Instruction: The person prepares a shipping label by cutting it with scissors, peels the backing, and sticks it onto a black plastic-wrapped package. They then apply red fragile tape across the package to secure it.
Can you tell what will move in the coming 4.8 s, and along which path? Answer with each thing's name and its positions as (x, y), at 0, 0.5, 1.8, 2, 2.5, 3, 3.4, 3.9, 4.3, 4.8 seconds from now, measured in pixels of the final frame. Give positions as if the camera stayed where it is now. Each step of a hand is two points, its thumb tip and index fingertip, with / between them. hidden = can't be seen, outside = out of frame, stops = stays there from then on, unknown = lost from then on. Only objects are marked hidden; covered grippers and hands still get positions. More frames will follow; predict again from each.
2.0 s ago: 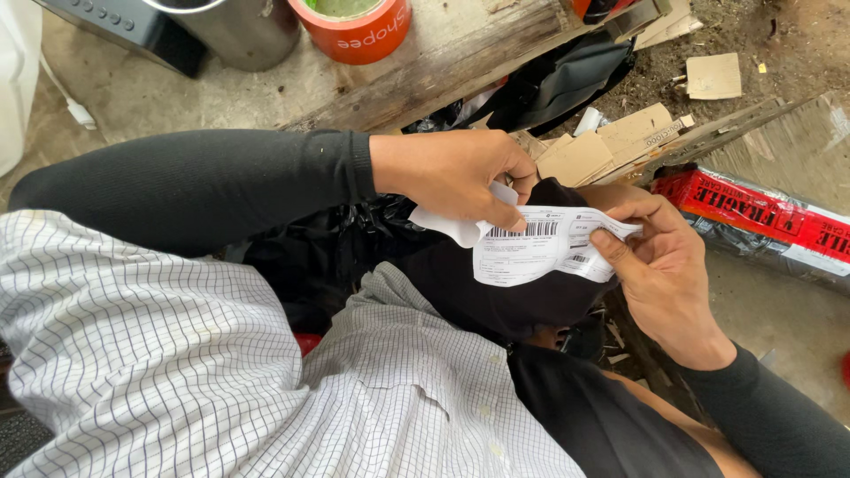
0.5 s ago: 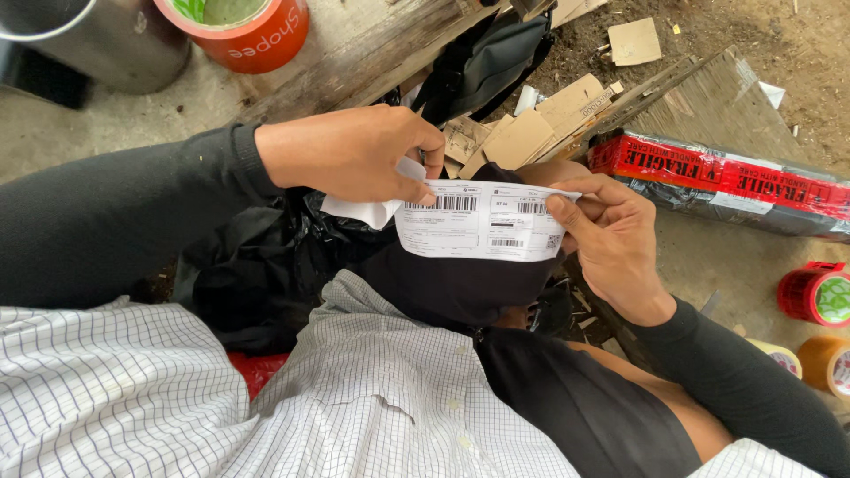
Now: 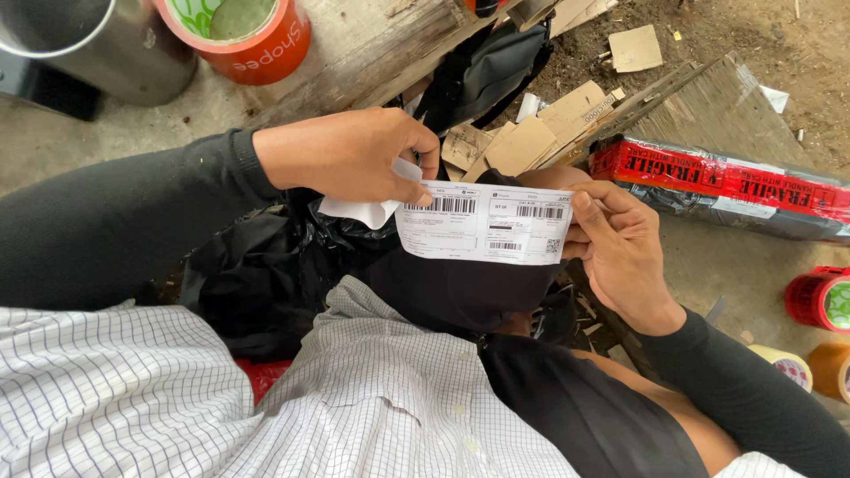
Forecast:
long white shipping label: (482, 223) (481, 221) (362, 51) (332, 7) stops
small white barcode label: (365, 208) (365, 207) (445, 233) (459, 237) (526, 224) (553, 192) (508, 239) (513, 245) (517, 227) (516, 227)
right hand: (585, 196)/(563, 194) (583, 193)/(561, 196) (565, 191)/(543, 191) (521, 266)/(486, 229) (559, 220)/(541, 201) (549, 220)/(552, 178) (532, 247)/(522, 225) (539, 241)/(541, 220) (529, 245)/(522, 217) (528, 242)/(521, 215)

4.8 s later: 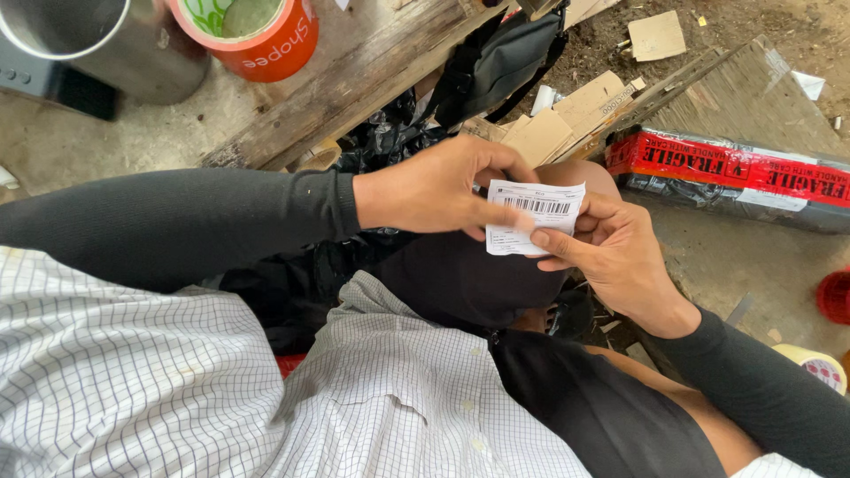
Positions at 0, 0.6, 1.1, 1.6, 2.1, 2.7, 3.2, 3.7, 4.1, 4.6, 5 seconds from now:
small white barcode label: (533, 218) (523, 202) (527, 203) (525, 220) (529, 222) stops
left hand: (518, 217)/(531, 194) (501, 230)/(515, 186) (504, 228)/(518, 185) (499, 242)/(516, 204) (500, 246)/(520, 208) (494, 257)/(521, 213) (491, 262)/(522, 210) (493, 261)/(523, 210) (520, 182)/(525, 206) (519, 184)/(514, 212) (518, 183)/(510, 211)
right hand: (545, 234)/(538, 206) (613, 194)/(558, 212) (562, 220)/(553, 205) (577, 208)/(559, 203) (578, 208)/(573, 204) stops

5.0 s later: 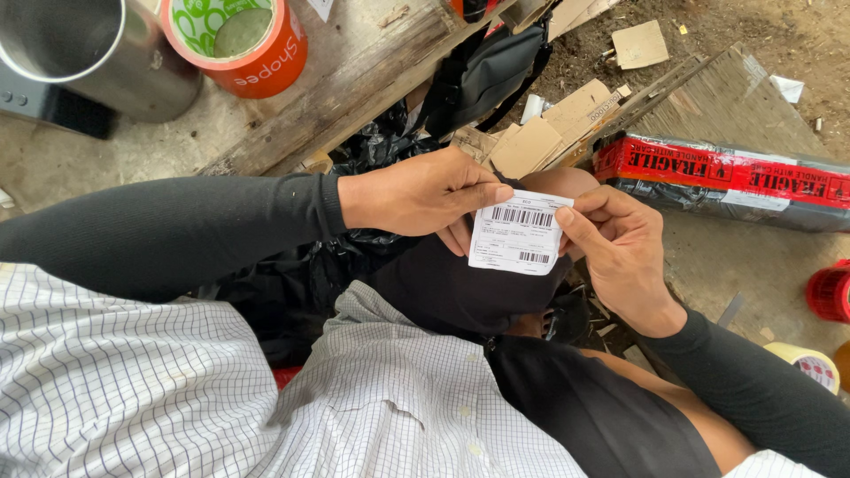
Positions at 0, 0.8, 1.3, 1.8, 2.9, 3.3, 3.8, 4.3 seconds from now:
small white barcode label: (518, 231) (520, 219) (516, 234) (541, 242) (534, 263) (535, 264) (533, 271) (535, 263)
left hand: (505, 190)/(499, 218) (504, 182)/(511, 205) (503, 203)/(514, 213) (513, 216)/(516, 216) (506, 243)/(506, 258) (505, 249)/(503, 261) (505, 249)/(509, 264) (511, 246)/(518, 263)
right hand: (565, 214)/(560, 214) (533, 245)/(524, 230) (565, 208)/(552, 201) (540, 230)/(530, 217) (522, 260)/(520, 255) (522, 261)/(520, 256) (522, 267)/(517, 261) (522, 262)/(526, 244)

